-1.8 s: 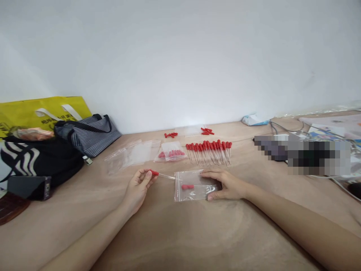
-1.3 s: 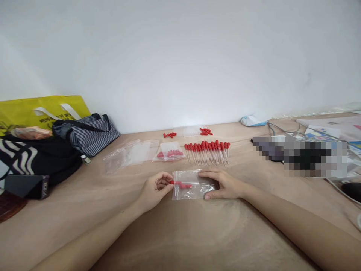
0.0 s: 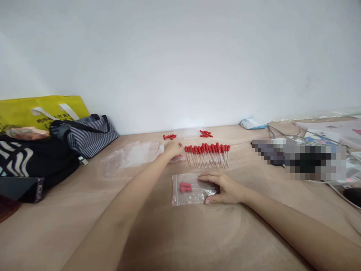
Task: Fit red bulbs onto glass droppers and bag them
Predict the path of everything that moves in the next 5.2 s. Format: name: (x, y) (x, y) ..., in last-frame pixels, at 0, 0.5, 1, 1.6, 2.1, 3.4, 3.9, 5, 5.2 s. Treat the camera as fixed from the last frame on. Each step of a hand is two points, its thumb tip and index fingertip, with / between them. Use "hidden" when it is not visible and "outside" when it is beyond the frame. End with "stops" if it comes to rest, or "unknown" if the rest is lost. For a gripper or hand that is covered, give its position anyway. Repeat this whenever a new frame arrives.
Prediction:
glass dropper with red bulb: (188, 155) (175, 164) (157, 177) (175, 179) (187, 180) (191, 177) stops
glass dropper with red bulb: hidden hidden hidden hidden hidden (192, 156) (192, 155) (157, 176) (160, 176)
right hand: (208, 207)/(198, 180) (208, 207)/(197, 180) (209, 207)/(198, 180) (207, 207)/(197, 179) (207, 207)/(197, 179) (208, 199)/(201, 179) stops

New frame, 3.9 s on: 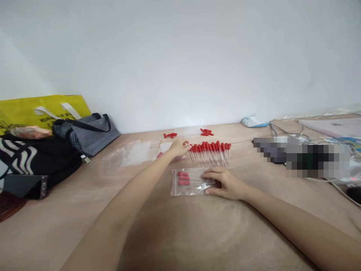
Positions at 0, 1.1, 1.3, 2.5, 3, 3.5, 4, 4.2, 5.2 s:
glass dropper with red bulb: (192, 154) (157, 173) (160, 173) (190, 176) (190, 175) (190, 175) (190, 175) (190, 175) hidden
glass dropper with red bulb: hidden (189, 155) (189, 155) (189, 155) (189, 155) (184, 147) (152, 182) (154, 181) (179, 189)
left hand: (190, 147)/(189, 146) (148, 166)/(144, 166) (152, 167)/(148, 167) (179, 183)/(175, 176) (183, 151)/(183, 149) (184, 138)/(184, 137) (145, 170)/(145, 167) (147, 171)/(146, 168) (167, 191)/(168, 186)

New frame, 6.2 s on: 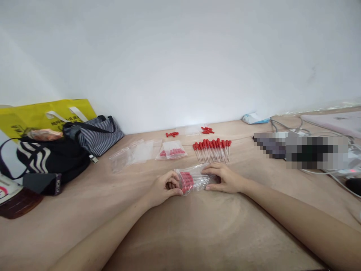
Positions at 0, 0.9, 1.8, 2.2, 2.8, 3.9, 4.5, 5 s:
clear zip bag: (196, 179) (196, 179) (188, 188) (180, 191) (156, 150) stops
clear zip bag: (121, 159) (121, 159) (121, 159) (121, 159) (121, 159) hidden (192, 196) (192, 189)
left hand: (184, 191)/(178, 183) (182, 194)/(177, 197) (184, 185)/(179, 176) (179, 186)/(172, 183) (155, 151)/(153, 152) unknown
right hand: (208, 191)/(200, 174) (208, 191)/(200, 174) (207, 197)/(197, 180) (208, 196)/(197, 177) (207, 196)/(197, 178) (208, 196)/(198, 178) (211, 181)/(200, 174) (212, 190)/(209, 186)

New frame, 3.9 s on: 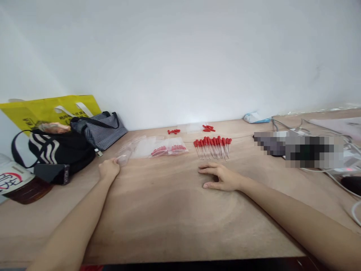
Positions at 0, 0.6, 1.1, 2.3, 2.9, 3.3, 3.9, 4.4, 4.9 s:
clear zip bag: hidden (191, 188) (191, 182) (194, 178) (194, 180) (194, 180) (194, 178) (192, 179) (195, 179)
glass dropper with red bulb: hidden hidden hidden hidden (209, 146) (212, 142) (207, 165) (193, 176) (194, 179)
right hand: (206, 189)/(197, 173) (210, 176)/(200, 169) (210, 184)/(207, 180) (212, 167)/(214, 172) (203, 139)/(205, 139) (209, 133)/(210, 135) (218, 154)/(220, 157) (204, 173)/(202, 171) (208, 159)/(207, 162)

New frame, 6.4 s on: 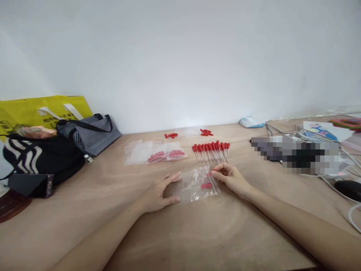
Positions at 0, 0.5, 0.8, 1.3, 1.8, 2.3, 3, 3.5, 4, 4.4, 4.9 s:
glass dropper with red bulb: (206, 174) (201, 187) (195, 183) (195, 183) (195, 183) (195, 183) hidden hidden hidden hidden hidden
glass dropper with red bulb: hidden hidden hidden (225, 153) (222, 148) (224, 163) (197, 181) stops
glass dropper with red bulb: hidden hidden hidden hidden hidden hidden (228, 151) (228, 151) (228, 152) (233, 152) (219, 166)
left hand: (179, 199)/(181, 173) (179, 198)/(182, 178) (180, 198)/(183, 178) (179, 198)/(184, 182) (179, 199)/(184, 183) (180, 198)/(184, 178) (180, 198)/(183, 178) (180, 198)/(185, 181) unknown
right hand: (212, 172)/(216, 172) (209, 187)/(209, 188) (209, 187)/(208, 184) (219, 150)/(219, 151) (218, 138)/(220, 142) (231, 151)/(232, 156) (208, 176)/(207, 177) (219, 157)/(221, 156) (226, 144)/(227, 146) (232, 141)/(233, 141) (228, 154)/(231, 156)

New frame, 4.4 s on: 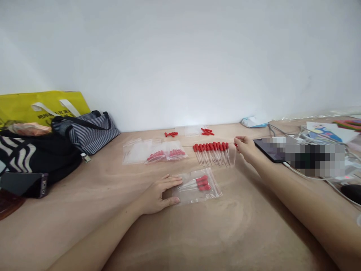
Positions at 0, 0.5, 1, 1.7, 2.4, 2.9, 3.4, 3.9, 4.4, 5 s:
glass dropper with red bulb: (235, 153) (222, 167) (217, 167) (199, 178) (194, 179) stops
glass dropper with red bulb: hidden hidden hidden (231, 152) (231, 152) (235, 151) (238, 150) (242, 148) (230, 169) (213, 184)
glass dropper with red bulb: hidden hidden hidden hidden (227, 153) (227, 153) (225, 161) (219, 176) stops
right hand: (234, 141)/(235, 142) (230, 155)/(233, 157) (228, 158)/(232, 159) (210, 173)/(213, 171) (226, 152)/(226, 152) unknown

